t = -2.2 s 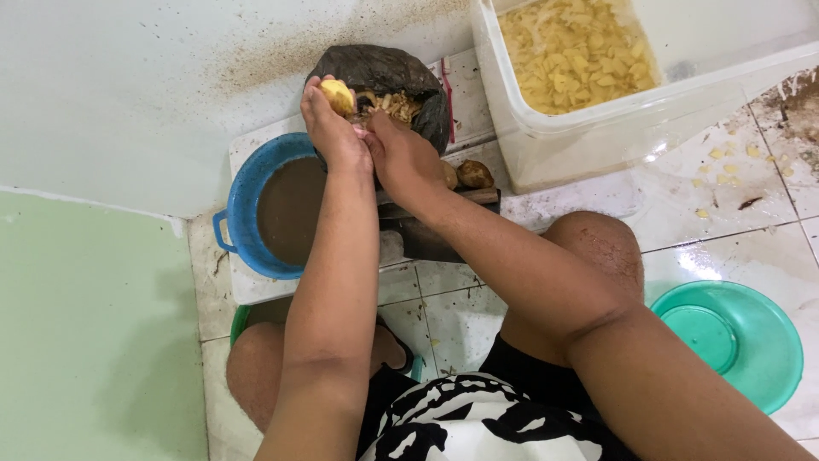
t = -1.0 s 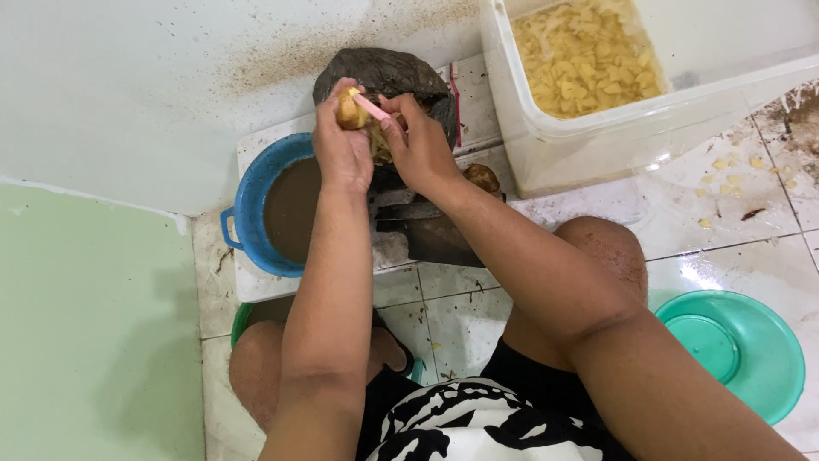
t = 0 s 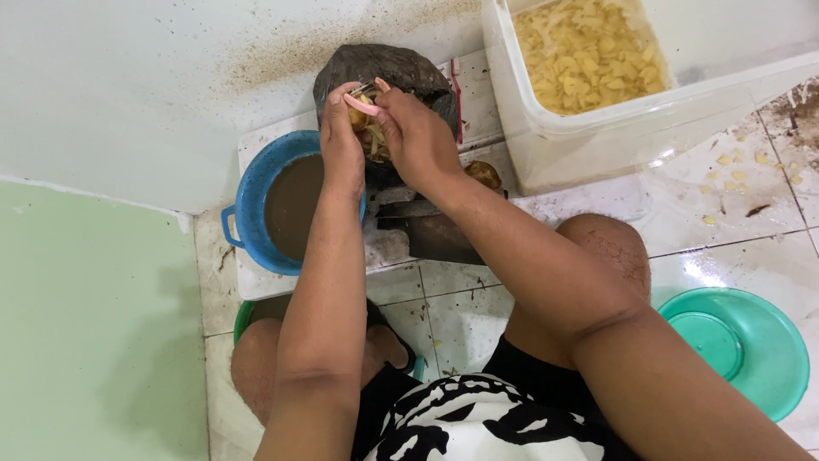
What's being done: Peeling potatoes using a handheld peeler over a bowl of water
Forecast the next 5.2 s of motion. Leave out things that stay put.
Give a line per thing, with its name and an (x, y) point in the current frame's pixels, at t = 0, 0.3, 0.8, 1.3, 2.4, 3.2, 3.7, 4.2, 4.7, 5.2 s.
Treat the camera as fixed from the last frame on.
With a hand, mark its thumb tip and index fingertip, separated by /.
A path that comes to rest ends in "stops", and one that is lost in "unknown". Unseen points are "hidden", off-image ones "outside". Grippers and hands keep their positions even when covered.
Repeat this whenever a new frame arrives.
small yellow potato: (358, 110) (360, 107) (351, 88) (350, 87) (360, 104) (366, 102) (352, 88) (350, 90) (344, 96) (350, 119)
pink handheld peeler: (365, 105) (367, 105) (366, 106) (368, 110) (371, 100) (370, 101) (369, 107) (370, 117) (381, 114) (372, 116)
left hand: (335, 98)/(360, 87) (334, 97)/(360, 85) (331, 90)/(355, 76) (329, 90)/(347, 74) (338, 89)/(363, 82) (341, 93)/(362, 80) (331, 89)/(348, 74) (328, 90)/(346, 75) (325, 85)/(336, 76) (320, 99)/(343, 100)
right hand: (380, 114)/(373, 105) (378, 113)/(375, 107) (382, 114)/(378, 110) (379, 116)/(377, 99) (383, 109)/(380, 96) (385, 109)/(378, 105) (382, 117)/(379, 112) (379, 119)/(368, 110) (393, 128)/(389, 137) (390, 121)/(383, 112)

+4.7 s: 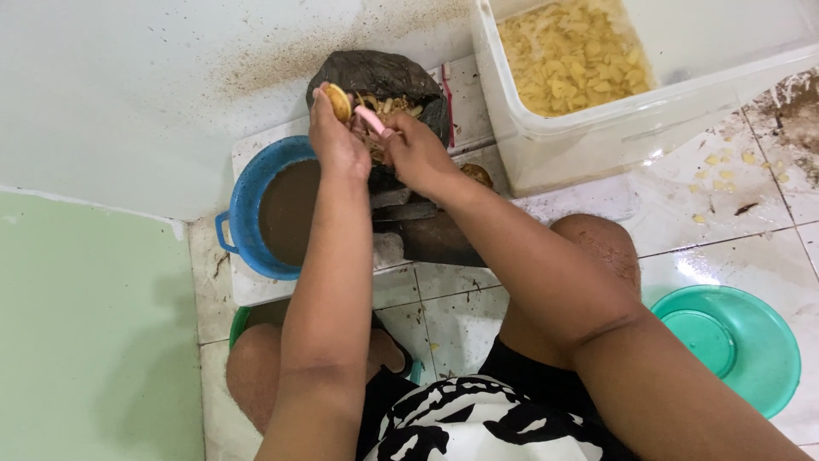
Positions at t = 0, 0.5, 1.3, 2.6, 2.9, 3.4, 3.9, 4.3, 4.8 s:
small yellow potato: (337, 102) (343, 125) (338, 108) (342, 113) (354, 125) (342, 109) (347, 102) (342, 104) (335, 116)
pink handheld peeler: (372, 120) (363, 123) (356, 125) (366, 119) (366, 119) (357, 129) (363, 122) (360, 128) (371, 121)
left hand: (317, 93)/(328, 83) (312, 106)/(336, 107) (303, 95)/(341, 94) (320, 100)/(341, 93) (333, 102)/(353, 101) (318, 99)/(337, 95) (330, 101)/(340, 91) (326, 103)/(332, 92) (320, 109)/(317, 100)
right hand: (385, 134)/(381, 142) (382, 126)/(375, 118) (372, 134)/(362, 117) (378, 128)/(379, 121) (378, 126)/(376, 117) (372, 135)/(374, 136) (381, 130)/(378, 123) (369, 129)/(372, 136) (384, 129)/(378, 123)

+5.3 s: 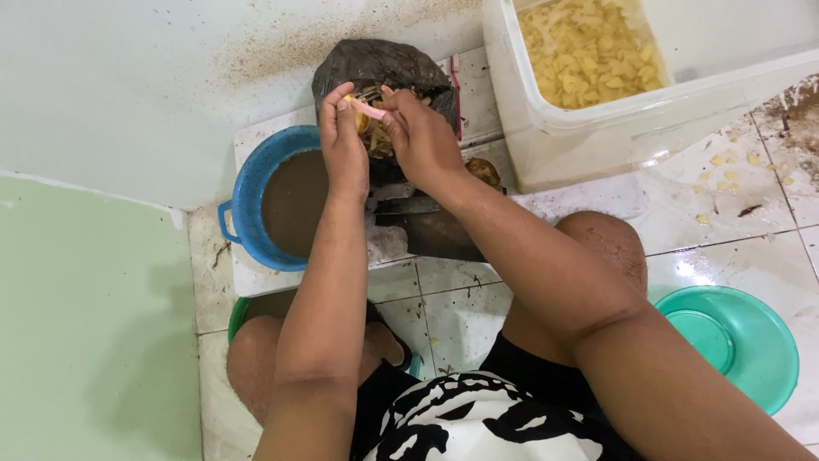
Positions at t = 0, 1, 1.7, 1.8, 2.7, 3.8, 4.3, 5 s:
small yellow potato: (356, 114) (347, 96) (357, 112) (360, 114) (339, 107) (348, 101) stops
pink handheld peeler: (371, 110) (367, 117) (373, 103) (370, 105) (381, 112) (366, 121) (364, 128) (373, 109)
left hand: (342, 103)/(354, 87) (335, 94)/(337, 80) (342, 101)/(355, 80) (346, 102)/(358, 80) (327, 92)/(327, 92) (318, 87)/(335, 90) (312, 94)/(332, 96) (329, 91)/(331, 77)
right hand: (384, 117)/(382, 108) (380, 125)/(373, 116) (385, 113)/(387, 103) (380, 113)/(382, 104) (394, 122)/(390, 119) (378, 131)/(376, 132) (378, 139)/(379, 143) (387, 118)/(384, 113)

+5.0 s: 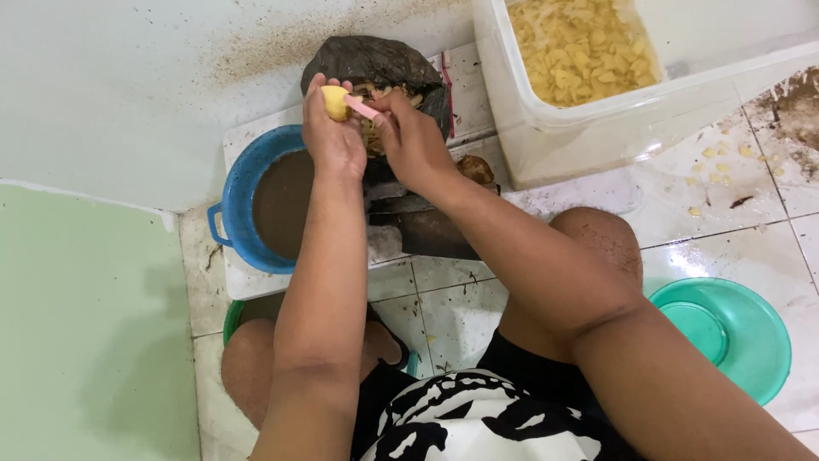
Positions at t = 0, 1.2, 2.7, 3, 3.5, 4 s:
small yellow potato: (335, 102) (328, 87) (333, 105) (332, 108) (329, 112) (321, 105)
pink handheld peeler: (363, 109) (370, 100) (350, 125) (348, 127) (347, 131) (381, 94)
left hand: (318, 91)/(319, 77) (302, 70)/(318, 74) (302, 93)/(321, 95) (300, 95)/(318, 99) (301, 98)/(311, 104) (295, 89)/(299, 97)
right hand: (377, 118)/(374, 113) (381, 111)/(385, 101) (365, 135)/(359, 130) (360, 136)/(354, 129) (362, 141)/(355, 136) (395, 111)/(385, 107)

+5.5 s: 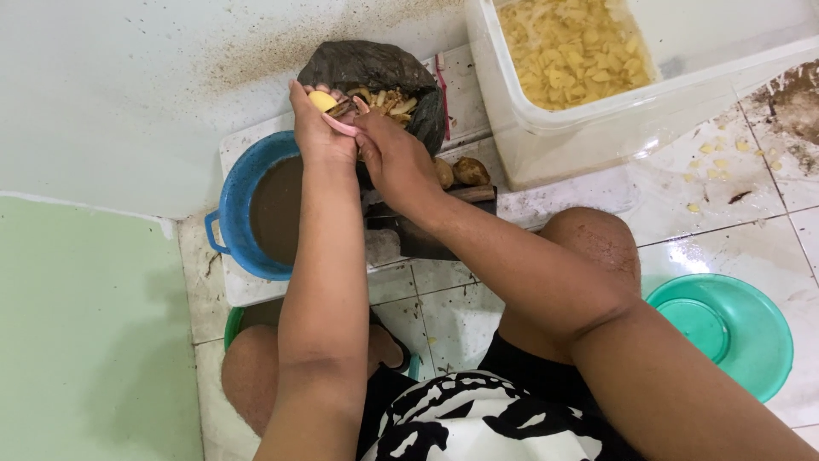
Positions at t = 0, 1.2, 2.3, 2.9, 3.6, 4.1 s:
pink handheld peeler: (343, 124) (349, 122) (354, 115) (349, 117) (343, 124) (380, 88)
left hand: (293, 79)/(310, 92) (280, 84)/(302, 86) (300, 73)/(325, 81) (312, 84)/(324, 89) (297, 82)/(321, 78) (298, 67)/(304, 78)
right hand: (361, 139)/(351, 127) (363, 136)/(362, 129) (369, 127)/(364, 125) (363, 126)/(358, 109) (363, 133)/(355, 134) (391, 102)/(381, 107)

